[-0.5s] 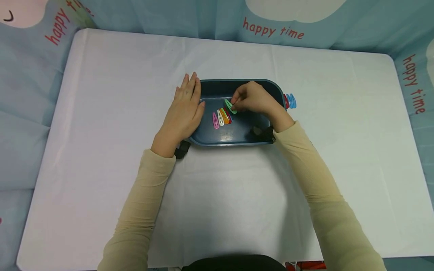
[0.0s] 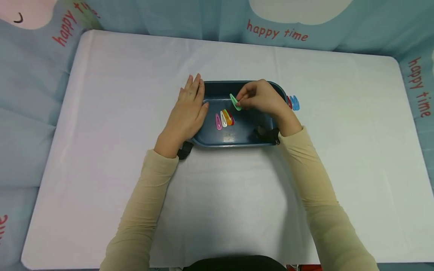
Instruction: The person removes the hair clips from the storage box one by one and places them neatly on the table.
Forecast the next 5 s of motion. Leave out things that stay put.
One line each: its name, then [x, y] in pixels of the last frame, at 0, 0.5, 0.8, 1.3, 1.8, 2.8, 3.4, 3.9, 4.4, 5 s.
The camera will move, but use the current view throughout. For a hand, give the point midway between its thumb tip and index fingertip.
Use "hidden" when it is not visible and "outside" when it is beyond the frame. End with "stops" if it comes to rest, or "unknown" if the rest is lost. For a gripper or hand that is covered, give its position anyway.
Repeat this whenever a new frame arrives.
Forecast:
light green hair clip: [235, 102] [242, 100] [253, 94] [265, 91] [273, 91] [301, 87] [305, 89] [303, 94] [302, 100] [301, 102]
right hand: [234, 101] [242, 99] [253, 95] [264, 92] [273, 90] [300, 87] [305, 88] [303, 94] [302, 99] [301, 101]

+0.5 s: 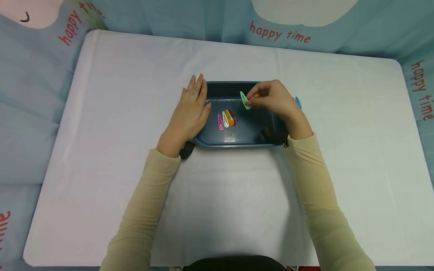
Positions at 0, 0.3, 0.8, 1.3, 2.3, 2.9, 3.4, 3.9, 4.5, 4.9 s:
light green hair clip: [244, 100] [256, 95] [267, 92] [276, 92] [303, 88] [307, 90] [305, 96] [304, 101] stops
right hand: [244, 100] [255, 95] [266, 93] [275, 91] [303, 88] [307, 89] [305, 95] [304, 101] stops

